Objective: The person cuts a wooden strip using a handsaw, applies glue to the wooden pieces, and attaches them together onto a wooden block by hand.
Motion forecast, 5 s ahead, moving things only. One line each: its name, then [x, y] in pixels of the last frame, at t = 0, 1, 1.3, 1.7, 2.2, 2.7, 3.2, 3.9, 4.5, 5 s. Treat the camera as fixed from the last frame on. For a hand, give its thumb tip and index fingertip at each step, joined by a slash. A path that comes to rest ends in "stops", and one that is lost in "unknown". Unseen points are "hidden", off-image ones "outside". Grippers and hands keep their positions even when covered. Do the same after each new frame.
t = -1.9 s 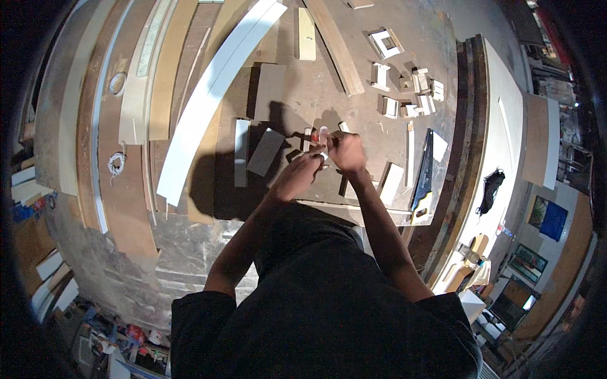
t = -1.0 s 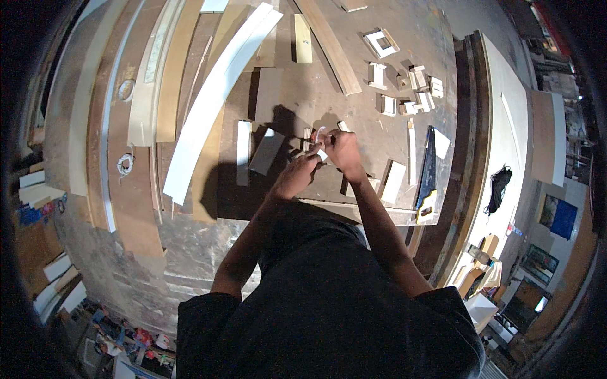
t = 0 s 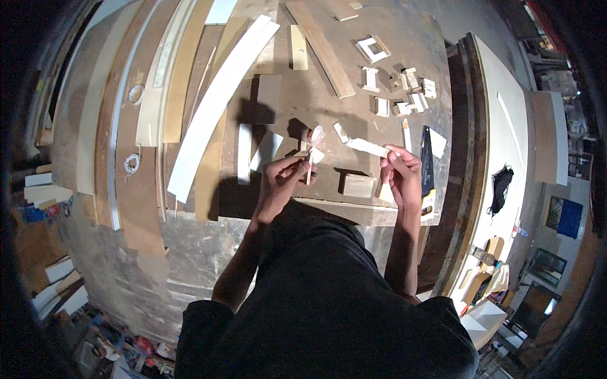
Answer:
glue brush with wooden handle: [372, 149] [435, 210] [442, 207] [453, 203] [438, 212] [452, 219] [447, 210] [447, 205] [442, 216] [446, 211]
small thin plywood piece: [309, 169] [411, 229] [419, 218] [413, 213] [418, 222] [424, 230] [422, 224] [421, 228] [423, 228] [419, 224]
left hand: [306, 165]/[311, 162] [408, 228]/[412, 218] [416, 221]/[417, 210] [410, 214]/[412, 201] [413, 222]/[415, 208] [423, 227]/[424, 218] [416, 222]/[420, 214] [420, 225]/[417, 214] [417, 226]/[419, 217] [414, 225]/[413, 213]
right hand: [391, 154]/[384, 147] [447, 207]/[446, 200] [453, 208]/[453, 204] [465, 203]/[458, 199] [449, 210]/[447, 207] [456, 225]/[462, 216] [448, 220]/[458, 210] [445, 217]/[453, 207] [441, 223]/[450, 213] [448, 221]/[450, 212]

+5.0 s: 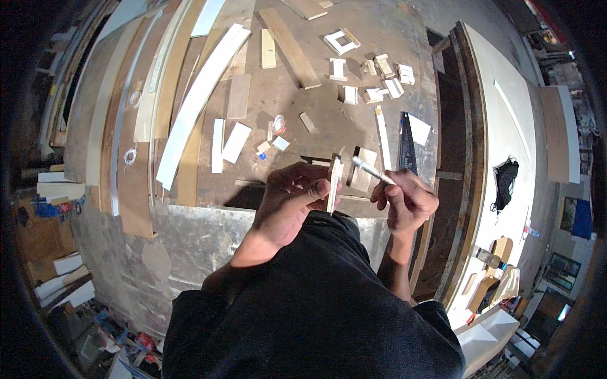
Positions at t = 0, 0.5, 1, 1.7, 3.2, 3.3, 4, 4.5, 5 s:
glue brush with wooden handle: [377, 173] [372, 180] [360, 186] [363, 192] [359, 183] [359, 183] [358, 186] [361, 190] [362, 190]
small thin plywood piece: [334, 185] [323, 164] [314, 167] [308, 168] [311, 174] [311, 173] [318, 178] [311, 172] [310, 169]
left hand: [321, 183]/[328, 173] [326, 177]/[322, 151] [321, 183]/[319, 160] [312, 179]/[311, 160] [310, 179]/[301, 163] [310, 178]/[301, 162] [314, 186]/[317, 171] [312, 182]/[314, 163] [306, 177]/[311, 160]
right hand: [381, 185]/[383, 174] [382, 194]/[383, 184] [366, 208]/[378, 191] [371, 211]/[383, 195] [362, 206]/[372, 194] [361, 206]/[371, 194] [363, 205]/[371, 190] [364, 208]/[374, 195] [367, 207]/[377, 191]

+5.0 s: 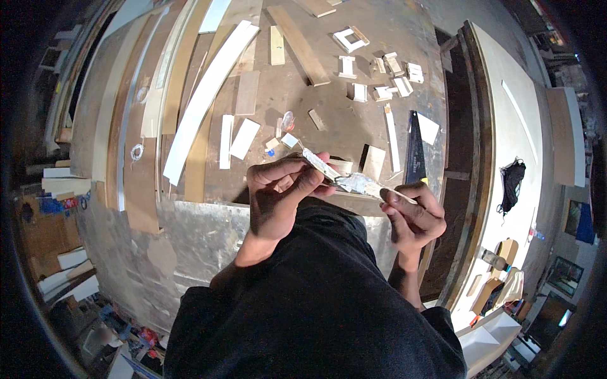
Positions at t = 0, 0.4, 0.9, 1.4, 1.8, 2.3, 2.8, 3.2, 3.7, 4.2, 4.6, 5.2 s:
glue brush with wooden handle: [373, 189] [371, 181] [373, 170] [342, 172] [353, 174] [341, 210] [305, 211] [299, 235] [297, 203] [284, 165] [266, 149] [294, 131]
small thin plywood piece: [321, 166] [315, 162] [313, 158] [316, 163] [312, 166] [302, 173] [277, 215] [274, 199] [272, 187] [260, 180] [251, 166] [233, 154]
left hand: [317, 174]/[322, 157] [311, 169]/[312, 154] [312, 166]/[312, 153] [311, 168]/[309, 158] [307, 173]/[305, 164] [292, 180]/[298, 169] [265, 203]/[282, 199] [258, 194]/[275, 191] [254, 181]/[272, 176] [245, 171]/[260, 167] [236, 159]/[251, 155] [223, 154]/[231, 149]
right hand: [377, 206]/[388, 189] [378, 197]/[386, 182] [378, 190]/[385, 178] [354, 196]/[361, 186] [360, 196]/[364, 191] [351, 218]/[355, 214] [328, 220]/[325, 213] [319, 239]/[319, 234] [321, 208]/[319, 200] [304, 176]/[302, 165] [290, 160]/[288, 146] [305, 133]/[308, 128]

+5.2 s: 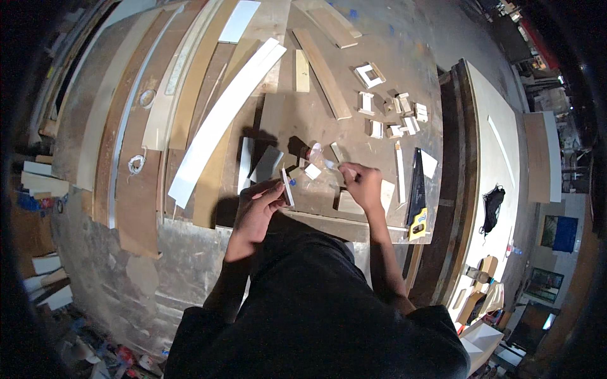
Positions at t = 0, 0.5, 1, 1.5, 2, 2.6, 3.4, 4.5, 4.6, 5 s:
glue brush with wooden handle: [338, 168] [318, 153] [323, 145] stops
small thin plywood piece: [287, 188] [275, 199] [310, 211] [335, 200] [336, 199] [335, 199] [347, 216] [353, 219] [356, 215] [335, 203]
left hand: [277, 186]/[283, 182] [271, 198]/[273, 196] [307, 210]/[307, 206] [337, 207]/[334, 205] [338, 204]/[334, 203] [336, 203]/[333, 201] [347, 221]/[346, 216] [356, 219]/[355, 215] [356, 216]/[354, 211] [335, 207]/[331, 205]
right hand: [345, 170]/[346, 165] [322, 151]/[326, 150] [382, 177]/[377, 182] [360, 214]/[364, 213] [358, 212]/[362, 210] [359, 212]/[361, 212] [355, 213]/[349, 206] [350, 219]/[347, 223] [360, 218]/[356, 221] [379, 213]/[383, 207]

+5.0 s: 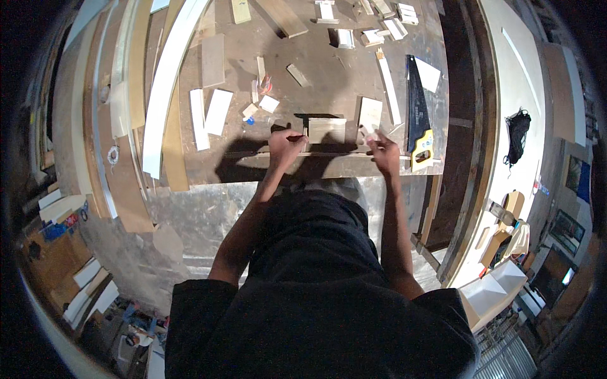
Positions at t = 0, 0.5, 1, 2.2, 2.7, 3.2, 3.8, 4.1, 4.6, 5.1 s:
left hand: [307, 138]/[303, 137] [311, 135]/[307, 133] [313, 132]/[309, 130] [312, 129]/[309, 128] [311, 128]/[306, 128] [314, 128]/[308, 127] [313, 127]/[308, 122] [312, 127]/[307, 123] [315, 127]/[310, 124] [310, 142]/[304, 136]
right hand: [367, 139]/[375, 131] [346, 143]/[349, 139] [343, 144]/[348, 138] [343, 139]/[347, 133] [342, 140]/[347, 134] [343, 139]/[347, 134] [342, 139]/[347, 135] [342, 139]/[347, 135] [344, 137]/[350, 133] [338, 137]/[341, 133]

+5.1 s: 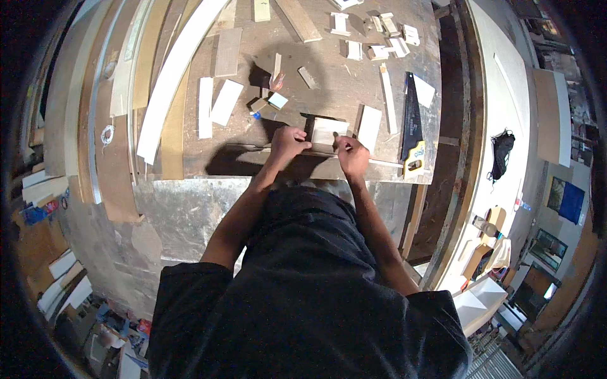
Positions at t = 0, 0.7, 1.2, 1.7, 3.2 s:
left hand: [311, 142]/[305, 137] [313, 145]/[308, 144] [310, 144]/[311, 143] [318, 133]/[317, 129] [319, 137]/[313, 137]
right hand: [339, 139]/[341, 136] [318, 136]/[323, 138] [322, 136]/[324, 139] [322, 138]/[324, 139] [337, 139]/[346, 137]

